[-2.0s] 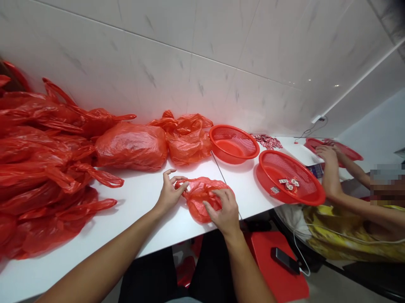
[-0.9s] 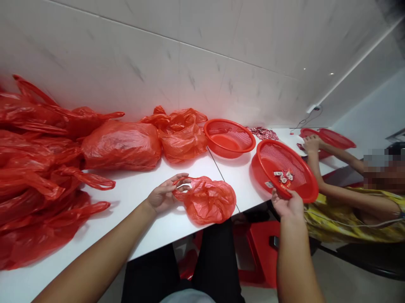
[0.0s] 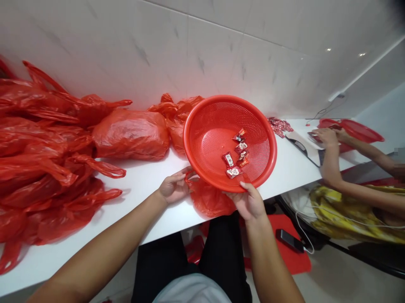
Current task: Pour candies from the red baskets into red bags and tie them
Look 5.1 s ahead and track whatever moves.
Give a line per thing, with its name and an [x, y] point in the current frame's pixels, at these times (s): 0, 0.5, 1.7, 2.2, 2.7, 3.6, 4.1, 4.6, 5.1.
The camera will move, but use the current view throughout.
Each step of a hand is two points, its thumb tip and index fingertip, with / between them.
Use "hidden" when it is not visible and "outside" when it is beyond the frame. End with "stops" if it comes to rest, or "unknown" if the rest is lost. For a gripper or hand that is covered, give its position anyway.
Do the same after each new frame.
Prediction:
large red plastic basket: [230, 143] [234, 142] [258, 151] [308, 152] [309, 155] [309, 161] stops
red plastic bag: [211, 199] [213, 197] [216, 186] [217, 185] [216, 184] [225, 187] [233, 195] [227, 216] [228, 212]
left hand: [186, 176]/[193, 168] [186, 174]/[192, 165] [183, 173]/[189, 158] [181, 171]/[189, 157] [183, 171]/[190, 157] [201, 187]/[192, 165] [213, 171]/[206, 168] [254, 210]/[273, 198] [247, 210]/[246, 201]
right hand: [238, 182]/[233, 177] [242, 185]/[237, 183] [253, 191]/[252, 204] [300, 172]/[288, 168] unknown

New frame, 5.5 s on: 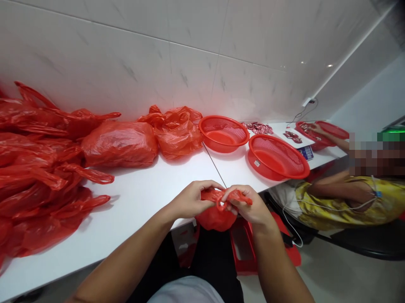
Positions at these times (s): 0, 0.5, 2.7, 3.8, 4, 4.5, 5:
red plastic bag: [216, 213] [215, 212] [57, 119] stops
red plastic bag: hidden hidden hidden [187, 180] [196, 187] [185, 139] [166, 171]
red plastic bag: [180, 139] [180, 139] [180, 139] [204, 206] [198, 217] [205, 211] [187, 147]
left hand: [218, 204]/[226, 194] [218, 191]/[216, 199] unknown
right hand: [228, 196]/[221, 198] [225, 202]/[218, 199] [218, 193]/[215, 197] [212, 192]/[214, 191] [219, 193]/[219, 197] [235, 200]/[232, 202] [209, 142]/[216, 136]

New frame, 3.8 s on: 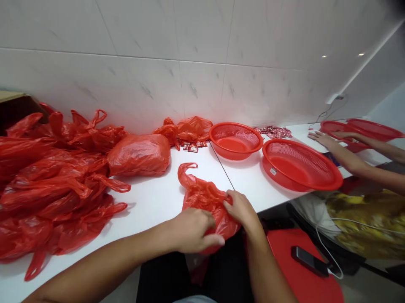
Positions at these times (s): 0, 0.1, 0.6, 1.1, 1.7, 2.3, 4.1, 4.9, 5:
red plastic bag: [197, 189] [206, 196] [194, 148] [175, 181] [209, 200] [211, 206] [221, 207] stops
red plastic bag: [214, 217] [208, 229] [216, 223] [198, 155] [192, 152] stops
left hand: [220, 235]/[213, 227] [205, 195]/[207, 187] [191, 160]/[196, 158] [162, 182]/[168, 169] [195, 205]/[200, 199] [197, 196]/[195, 201] [210, 223]/[218, 211] [202, 207]/[209, 199] [201, 209]/[208, 200]
right hand: [223, 202]/[225, 201] [230, 204]/[231, 208] [249, 213]/[246, 214] [219, 150]/[227, 143] [232, 194]/[232, 205] [229, 221]/[238, 213] [222, 215]/[229, 191] [302, 182]/[298, 181] [301, 185]/[296, 183]

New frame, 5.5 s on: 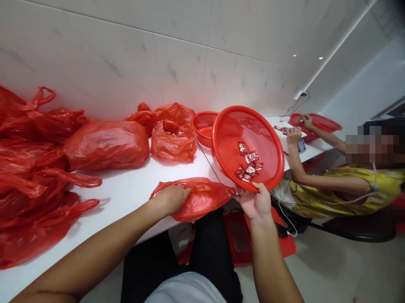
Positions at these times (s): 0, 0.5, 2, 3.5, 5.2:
large red plastic basket: [247, 149] [221, 137] [252, 124] [274, 158] [274, 158]
red plastic bag: [199, 198] [192, 206] [192, 189] [189, 199] [196, 206]
left hand: [180, 197]/[188, 194] [169, 199]/[173, 196] unknown
right hand: [252, 183]/[246, 181] [227, 182]/[235, 188] [236, 175]/[241, 175] [218, 188]/[220, 162] [227, 204]/[225, 218]

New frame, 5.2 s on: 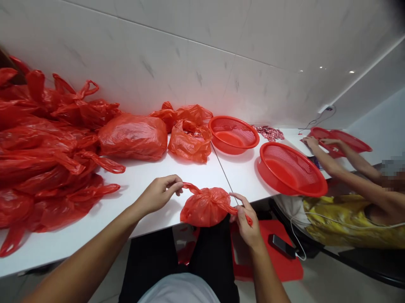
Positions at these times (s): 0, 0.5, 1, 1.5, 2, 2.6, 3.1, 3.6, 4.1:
red plastic bag: [206, 206] [196, 235] [164, 166] [137, 107] stops
red plastic bag: [190, 141] [190, 141] [190, 141] [190, 148] [190, 186] [187, 197] [207, 192] [205, 205] [191, 210]
crumpled red plastic bag: hidden hidden hidden hidden hidden hidden [208, 171] [206, 189] [169, 88]
left hand: [184, 184]/[182, 192] [204, 236]/[209, 197] unknown
right hand: [239, 209]/[235, 224] [206, 206]/[201, 224] [215, 193]/[214, 197] [211, 197]/[209, 198] [221, 192]/[220, 198] [209, 176]/[207, 172] [242, 194]/[237, 186] [239, 210]/[232, 200] [233, 206]/[229, 193]

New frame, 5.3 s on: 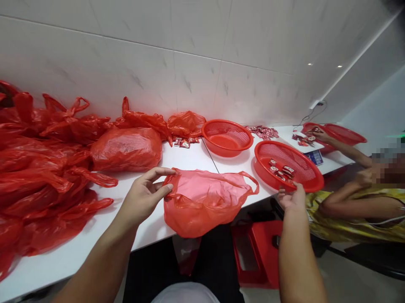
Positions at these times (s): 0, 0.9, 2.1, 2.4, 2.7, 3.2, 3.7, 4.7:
large red plastic basket: [288, 167] [229, 140] [184, 149] [202, 140] [198, 138] [224, 133] [216, 138] hidden
red plastic bag: [204, 200] [203, 200] [188, 214] [197, 213] [202, 216] [197, 199] [198, 199] [210, 205]
left hand: [176, 185]/[173, 175] [183, 183]/[182, 164] [166, 194]/[165, 191] [192, 202]/[196, 195] [200, 203]/[203, 195] [166, 177]/[167, 167] [170, 166]/[175, 159] [180, 196]/[184, 188]
right hand: [293, 182]/[288, 183] [252, 178]/[245, 176] [218, 188]/[207, 182] [219, 181]/[210, 179] [219, 183]/[209, 179] [230, 182]/[236, 189] [233, 182]/[236, 188] unknown

